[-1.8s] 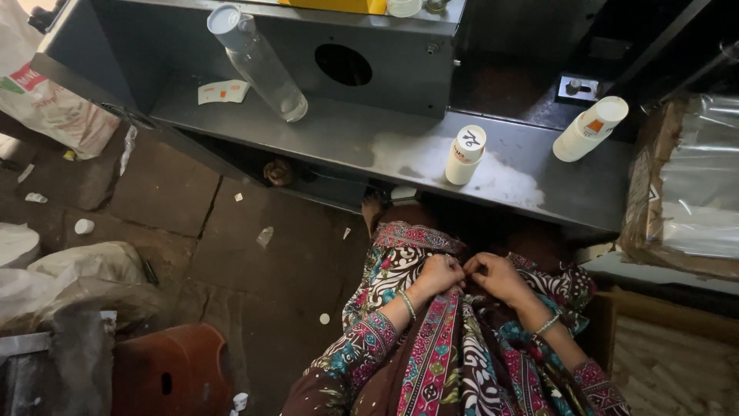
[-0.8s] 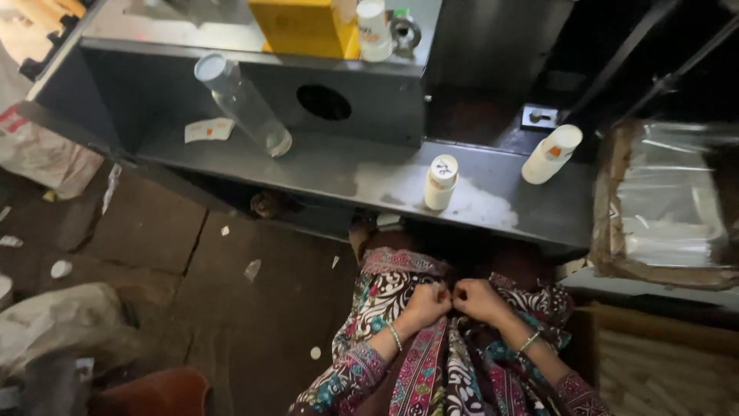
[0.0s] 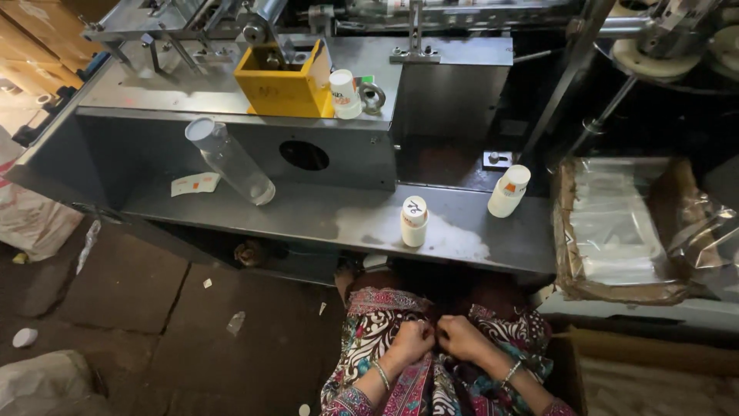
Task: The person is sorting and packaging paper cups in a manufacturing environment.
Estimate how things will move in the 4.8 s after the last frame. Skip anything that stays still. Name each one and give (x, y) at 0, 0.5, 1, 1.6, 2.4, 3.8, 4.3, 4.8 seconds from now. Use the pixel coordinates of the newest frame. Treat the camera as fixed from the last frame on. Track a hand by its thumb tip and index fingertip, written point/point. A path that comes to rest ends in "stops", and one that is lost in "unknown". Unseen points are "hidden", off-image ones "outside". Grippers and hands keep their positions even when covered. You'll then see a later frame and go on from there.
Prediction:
right hand: (439, 337)/(442, 333) (435, 339)/(440, 334) (442, 335)/(440, 330) (438, 338)/(438, 332) (440, 333)/(440, 329) (432, 322)/(428, 319) (465, 358)/(451, 346) unknown

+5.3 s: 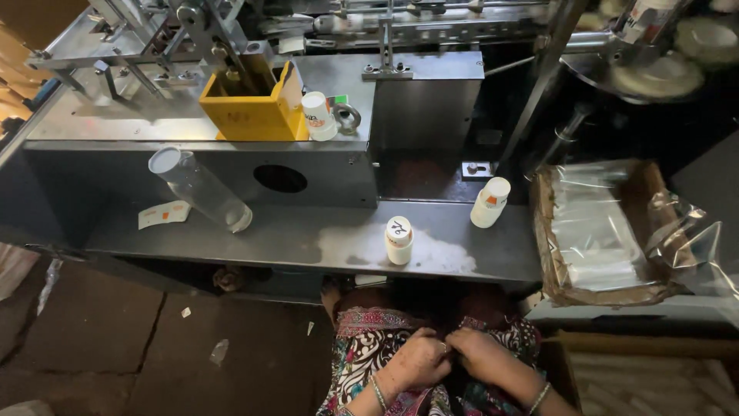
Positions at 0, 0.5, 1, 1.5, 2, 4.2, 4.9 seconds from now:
left hand: (447, 363)/(441, 361) (423, 333)/(421, 331) (419, 327)/(417, 326) (420, 326)/(416, 327) (421, 326)/(420, 325) (412, 317)/(424, 315) (408, 290)/(399, 275)
right hand: (462, 358)/(450, 346) (521, 280)/(507, 276) (545, 157)/(541, 152) (534, 168)/(533, 163) (536, 177)/(540, 175) (696, 131)/(700, 108) (538, 256)/(530, 248)

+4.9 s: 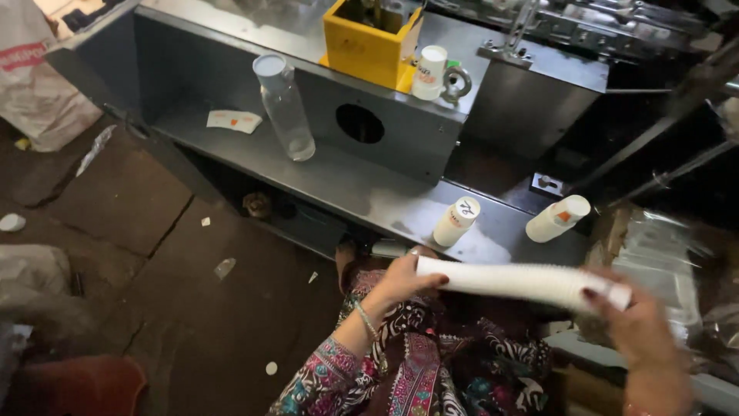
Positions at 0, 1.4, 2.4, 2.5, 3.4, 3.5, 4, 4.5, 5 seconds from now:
stack of white paper cups: (520, 283) (528, 234) (544, 260) (507, 263) (498, 235) (498, 235) (490, 235) (486, 231) (485, 230)
left hand: (444, 280)/(436, 262) (484, 256)/(480, 268) (470, 258)/(457, 263) (455, 243)/(444, 240) (446, 245)/(441, 250) (462, 255)/(458, 257) (482, 261)/(475, 262) (489, 259)/(482, 271) (484, 264)/(476, 276)
right hand: (591, 291)/(584, 281) (505, 256)/(508, 223) (511, 278)/(523, 247) (486, 282)/(496, 258) (531, 249)/(546, 225) (529, 237)/(538, 219) (498, 249)/(515, 233) (497, 250)/(519, 233) (585, 228)/(619, 218)

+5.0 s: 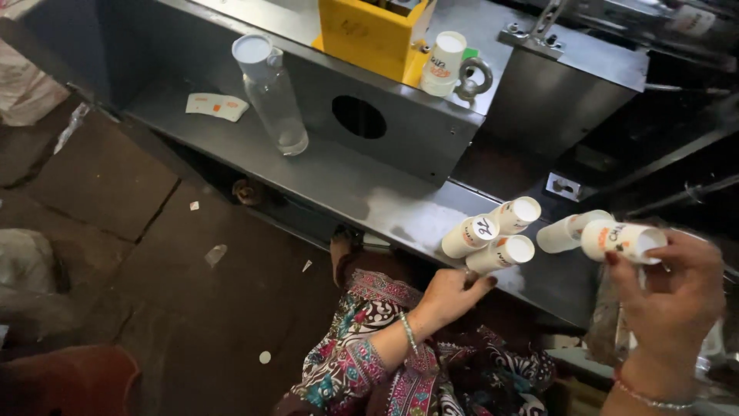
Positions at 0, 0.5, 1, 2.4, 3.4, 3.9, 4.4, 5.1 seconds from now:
short stack of white paper cups: (566, 232) (578, 233) (497, 258) (501, 240) (501, 240) (501, 240) (492, 250) (492, 250)
stack of white paper cups: (500, 254) (514, 213) stops
tall stack of white paper cups: hidden hidden hidden hidden hidden (517, 318) (610, 259) (559, 238)
left hand: (492, 279)/(481, 289) (498, 279)/(491, 280) (469, 286)/(469, 282) (458, 288)/(454, 289) (421, 304)/(460, 276) (467, 286)/(478, 297) (457, 253)/(465, 260) (492, 262)/(487, 277)
right hand: (613, 256)/(655, 248) (586, 237)/(611, 224) (511, 271)/(525, 253) outside unknown

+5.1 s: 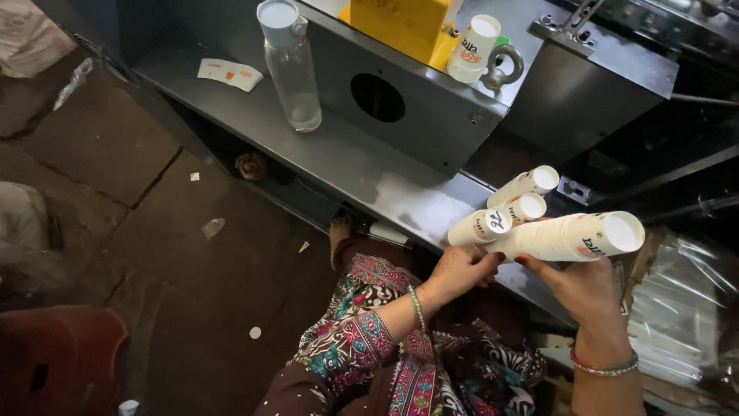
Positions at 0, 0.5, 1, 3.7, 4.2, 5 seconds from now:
short stack of white paper cups: (503, 245) (538, 229) (552, 209) stops
tall stack of white paper cups: (574, 237) (654, 264) (508, 246) (506, 229) stops
left hand: (501, 257)/(494, 271) (526, 245)/(518, 269) (465, 269)/(463, 277) (483, 329)/(475, 332) (483, 333)/(472, 338) (464, 322)/(453, 330)
right hand: (523, 257)/(537, 234) (576, 271)/(605, 240) (489, 268)/(500, 250) unknown

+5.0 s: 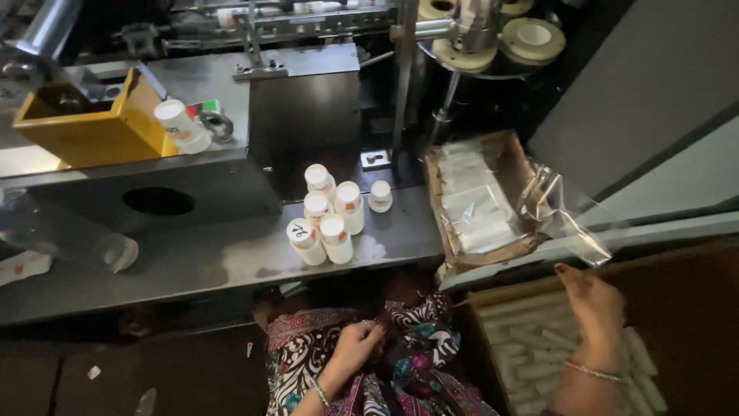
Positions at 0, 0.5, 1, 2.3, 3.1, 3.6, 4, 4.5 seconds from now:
tall stack of white paper cups: (336, 239) (336, 239) (336, 239) (336, 239) (358, 257) (382, 344) (396, 360) hidden
clear plastic sleeve: (568, 217) (554, 239) (419, 302) (402, 350) (374, 255) (382, 333) (394, 352) hidden
left hand: (382, 329)/(381, 341) (372, 323)/(371, 335) (376, 341)/(385, 334) (366, 314)/(368, 329) (336, 265)/(337, 264) (347, 274)/(348, 266) (389, 342)/(389, 327) (356, 309)/(361, 305)
right hand: (566, 273)/(571, 274) (543, 269)/(542, 268) (448, 273)/(443, 273) (377, 310)/(379, 312) (367, 243)/(365, 237) (360, 290)/(356, 287) (402, 294)/(405, 284) (537, 309)/(542, 308)

